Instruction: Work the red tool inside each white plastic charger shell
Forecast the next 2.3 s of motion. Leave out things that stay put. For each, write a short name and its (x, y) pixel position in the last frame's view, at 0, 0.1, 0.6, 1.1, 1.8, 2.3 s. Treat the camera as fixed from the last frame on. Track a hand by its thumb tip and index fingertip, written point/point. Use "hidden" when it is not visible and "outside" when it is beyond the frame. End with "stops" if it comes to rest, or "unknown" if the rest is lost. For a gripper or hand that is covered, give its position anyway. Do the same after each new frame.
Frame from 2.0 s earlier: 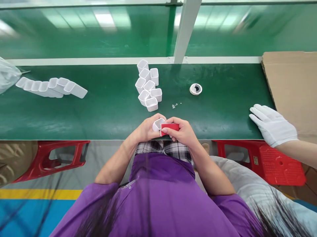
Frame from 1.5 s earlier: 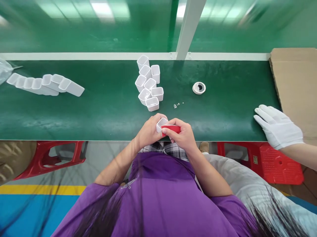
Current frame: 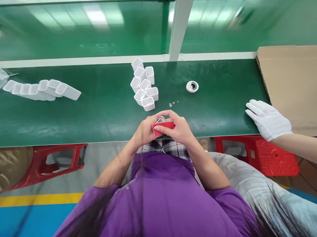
red flat tool: (163, 128) (173, 120) (174, 119) (178, 119) (164, 124) (165, 125)
white plastic charger shell: (159, 121) (159, 125) stops
right hand: (161, 124)/(162, 115) (165, 119)/(166, 113) (166, 116)/(166, 112) (167, 118)/(166, 109) (162, 119)/(157, 114) (163, 117)/(159, 112)

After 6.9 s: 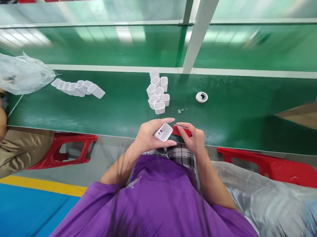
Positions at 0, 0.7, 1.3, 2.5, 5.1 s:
red flat tool: (181, 131) (179, 132) (181, 127) (191, 125) (189, 129)
white plastic charger shell: (163, 132) (121, 100) (100, 90) stops
white plastic charger shell: (153, 101) (153, 101) (153, 101) (168, 131) hidden
left hand: (178, 144)/(173, 121) (126, 101)/(123, 95) (140, 103)/(139, 94) (172, 134)/(174, 127) unknown
right hand: (179, 128)/(176, 125) (177, 128)/(175, 126) (179, 126)/(178, 119) (181, 122)/(188, 124) (185, 122)/(189, 126)

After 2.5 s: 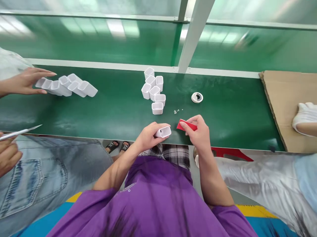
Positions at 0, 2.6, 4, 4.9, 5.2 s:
red flat tool: (187, 126) (184, 130) (180, 133) (181, 129) (175, 135)
right hand: (177, 123)/(183, 125) (180, 123)/(184, 126) (171, 126)/(174, 129) stops

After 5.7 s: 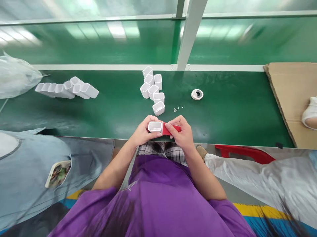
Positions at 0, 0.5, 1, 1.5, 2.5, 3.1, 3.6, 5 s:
red flat tool: (171, 130) (172, 126) (172, 128) (169, 134) (160, 133) (165, 129) (163, 133) (172, 126)
white plastic charger shell: (155, 127) (152, 126) (154, 129) (154, 132) (153, 132) (155, 134) (154, 135) (161, 134)
left hand: (161, 134)/(158, 123) (161, 136)/(157, 123) (160, 136)/(157, 127) (158, 140)/(157, 131) (159, 140)/(158, 133) (159, 140)/(158, 134) (159, 141)/(159, 134) (162, 137)/(164, 129)
right hand: (165, 124)/(170, 126) (167, 121)/(171, 123) (162, 123)/(165, 125) (161, 125)/(166, 127) (157, 127)/(161, 129) (160, 124)/(164, 127) (158, 123)/(162, 126) (167, 123)/(170, 124)

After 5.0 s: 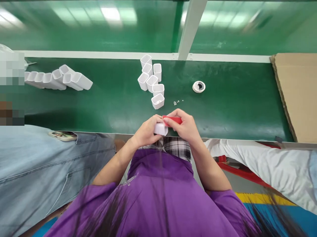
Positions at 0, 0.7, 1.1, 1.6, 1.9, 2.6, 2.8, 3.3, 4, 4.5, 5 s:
red flat tool: (172, 120) (181, 113) (168, 122) (168, 124) (175, 119) (182, 120) (181, 120) (182, 120) (175, 123) (181, 120) (166, 124)
white plastic charger shell: (160, 129) (155, 124) (152, 125) (156, 132) (158, 131) (83, 80) stops
white plastic charger shell: (143, 81) (143, 81) (143, 81) (143, 81) (143, 81) (143, 81) (143, 81) (139, 83) (160, 122) (164, 122) (157, 122)
left hand: (161, 132)/(163, 124) (161, 132)/(156, 120) (153, 124)/(160, 124) (163, 141)/(162, 129) (165, 141)/(163, 128) (94, 86)/(84, 76) (97, 85)/(78, 68) (139, 90)/(136, 85) (164, 125)/(165, 119) (168, 125)/(166, 121) (166, 125)/(165, 122)
right hand: (167, 118)/(170, 119) (171, 111)/(173, 113) (164, 116)/(167, 117) (164, 118)/(167, 119) (170, 117)/(172, 119) (177, 117)/(177, 118) (177, 116)/(176, 117) (177, 117)/(177, 117) (170, 119)/(171, 120) (171, 118)/(174, 118) (165, 120)/(168, 120)

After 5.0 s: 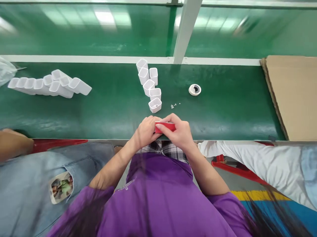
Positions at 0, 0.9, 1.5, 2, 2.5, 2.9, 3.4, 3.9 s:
red flat tool: (165, 128) (173, 126) (172, 126) (176, 118) (174, 118) (173, 117) (166, 126) (175, 122)
right hand: (163, 124)/(166, 124) (167, 119)/(171, 120) (164, 116)/(169, 119) (166, 116)/(170, 119) (163, 117)/(168, 120) (165, 117)/(169, 120) (161, 120)/(165, 122) (167, 115)/(171, 118)

